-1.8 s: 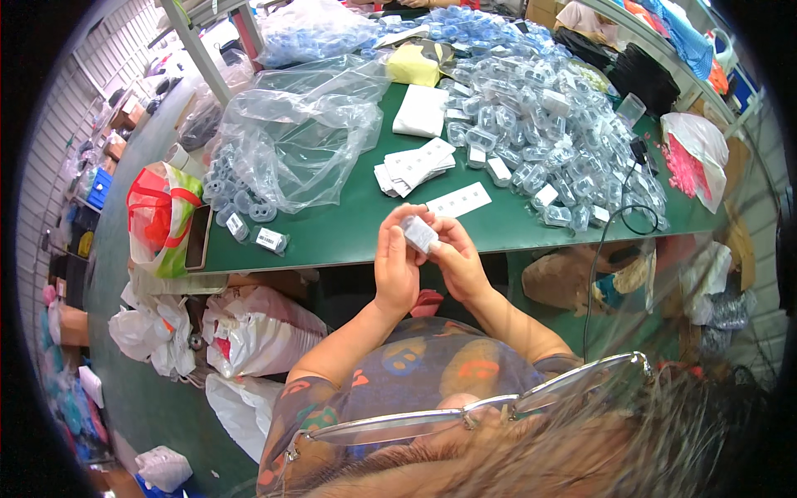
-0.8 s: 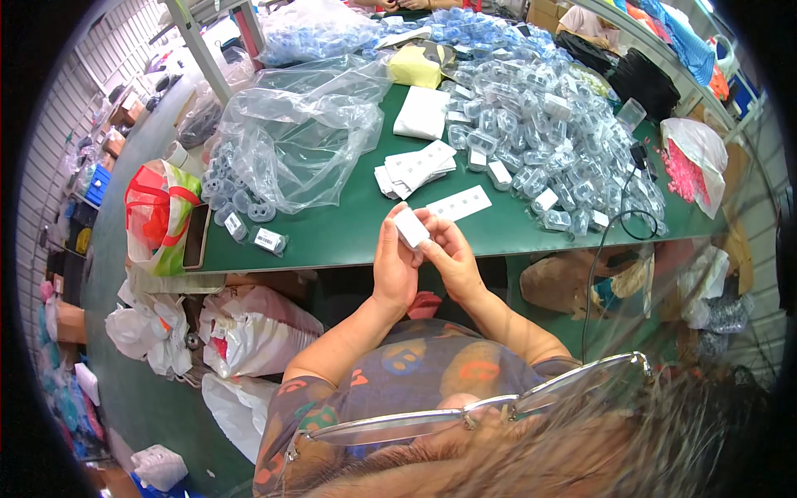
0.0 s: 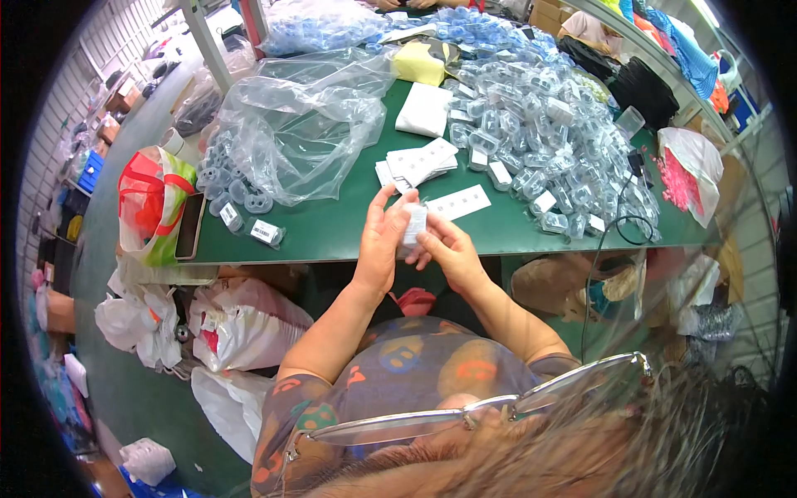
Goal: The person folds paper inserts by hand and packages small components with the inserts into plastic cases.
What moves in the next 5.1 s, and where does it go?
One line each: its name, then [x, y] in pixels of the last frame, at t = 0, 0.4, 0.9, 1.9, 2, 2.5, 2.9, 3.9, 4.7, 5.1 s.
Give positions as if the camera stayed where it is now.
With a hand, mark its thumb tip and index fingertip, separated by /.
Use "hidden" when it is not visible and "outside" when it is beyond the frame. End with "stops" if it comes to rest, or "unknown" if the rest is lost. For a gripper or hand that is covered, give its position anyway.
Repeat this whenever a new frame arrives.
clear plastic case with white label: [412, 228] [420, 221] [410, 229] [400, 209] [402, 206] [401, 218] stops
single white label strip: [457, 203] [457, 203] [457, 203] [452, 205] [452, 207] [451, 207] [450, 208] [457, 217] [467, 225] [452, 177]
stack of white label strips: [417, 166] [417, 166] [417, 166] [417, 166] [417, 166] [417, 166] [417, 166] [436, 165] [422, 174] [427, 175]
large clear plastic bag: [305, 127] [305, 127] [305, 127] [305, 127] [305, 127] [305, 127] [312, 123] [323, 109] stops
left hand: [408, 215]/[402, 191] [406, 233]/[409, 209] [413, 243]/[407, 210] [399, 227]/[392, 191] [400, 225]/[400, 193] [396, 169]/[390, 146] [286, 74]/[281, 69] [429, 193]/[429, 152] [405, 180]/[408, 176] [415, 179]/[414, 171]
right hand: [421, 234]/[415, 212] [430, 227]/[430, 206] [423, 238]/[422, 211] [470, 211]/[471, 185] [471, 209]/[470, 184] [465, 218]/[465, 199] [464, 215]/[462, 199] [468, 232]/[468, 217] [468, 223]/[468, 203] [460, 171]/[453, 147]

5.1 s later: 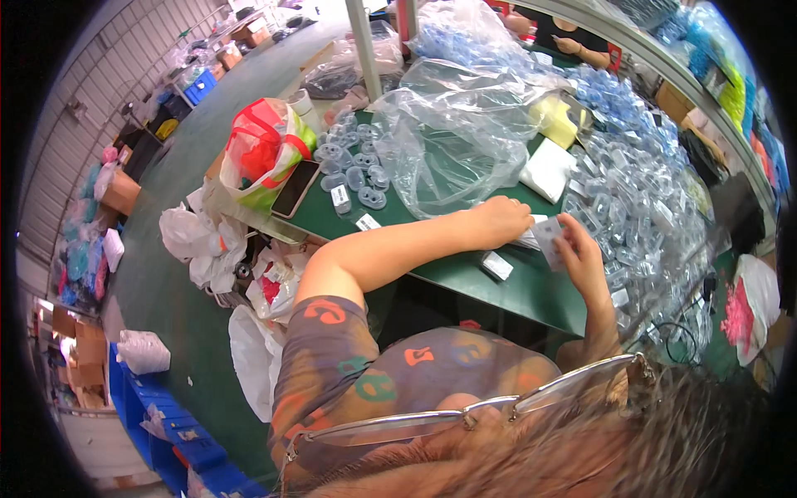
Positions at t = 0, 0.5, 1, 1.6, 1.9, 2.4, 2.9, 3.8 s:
single white label strip: [550, 243] [547, 232] [540, 233] [533, 229] [532, 230] [529, 236] [529, 234] hidden
stack of white label strips: [529, 232] [521, 229] [517, 234] [504, 231] [503, 231] [508, 230] [513, 233] [516, 224]
left hand: [518, 232]/[520, 225] [510, 223]/[516, 220] [502, 225]/[512, 222] [497, 222]/[509, 221] [505, 222]/[511, 219] [511, 206]/[510, 199] stops
right hand: [559, 241]/[561, 217] [550, 216]/[544, 211] [540, 212]/[534, 210] [536, 211]/[530, 208] [535, 210]/[528, 207] [530, 218]/[526, 211] [514, 217]/[514, 217] [529, 239]/[531, 210]

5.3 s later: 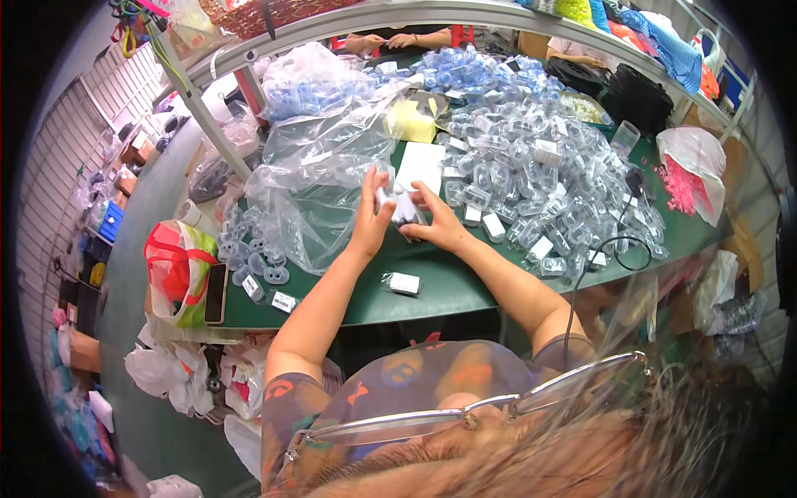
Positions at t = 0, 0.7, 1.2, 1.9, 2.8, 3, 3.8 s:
stack of white label strips: [401, 207] [423, 203] [422, 218] [423, 217] [438, 214] [433, 220] [449, 94]
left hand: [396, 205]/[372, 168] [390, 178]/[393, 153] [412, 188]/[411, 173] [372, 191]/[374, 183] [419, 230]/[427, 201] [416, 239]/[419, 206] [409, 114]/[417, 94]
right hand: [403, 233]/[415, 186] [409, 235]/[414, 198] [412, 232]/[403, 213] [426, 240]/[428, 209] [430, 230]/[431, 211] [426, 239]/[424, 217] [455, 199]/[463, 175]

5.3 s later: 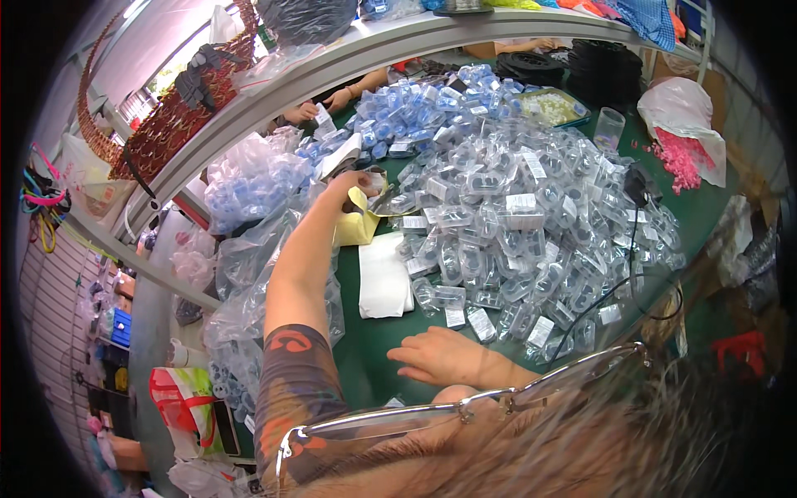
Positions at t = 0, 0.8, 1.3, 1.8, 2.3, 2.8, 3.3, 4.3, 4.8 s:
large clear plastic bag: [259, 286] [259, 286] [259, 286] [259, 286] [259, 286] [259, 286] [259, 286] [264, 283] [261, 317]
small clear plastic case: hidden hidden [362, 161] [406, 270] [468, 264] hidden hidden hidden hidden
left hand: [374, 196]/[366, 183] [357, 163]/[354, 162] [346, 164]/[356, 153] [388, 288]/[380, 249] [385, 395]/[377, 367] [416, 398]/[402, 379] [270, 450]/[265, 448] [258, 428]/[248, 423] [259, 429]/[253, 426]
right hand: [406, 374]/[395, 357] [407, 374]/[397, 357] [407, 330]/[403, 318] [432, 286]/[425, 257] [453, 265]/[469, 231] [448, 216]/[441, 185] [305, 283]/[287, 270] [309, 303]/[312, 299] [265, 393]/[257, 367]

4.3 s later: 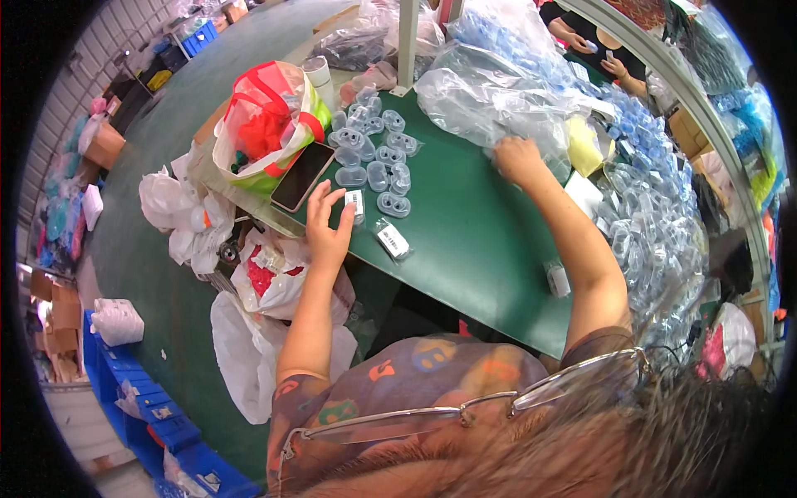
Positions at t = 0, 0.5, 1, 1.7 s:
large clear plastic bag: [496, 110] [486, 129] stops
clear plastic case with black parts: hidden [399, 168] [430, 221] [463, 251]
left hand: [351, 206]/[345, 192] [351, 208]/[346, 199] [373, 240]/[374, 209] [444, 258]/[453, 237]
right hand: [500, 158]/[503, 157] [392, 182]/[403, 155] [431, 242]/[412, 186] [474, 257]/[462, 236]

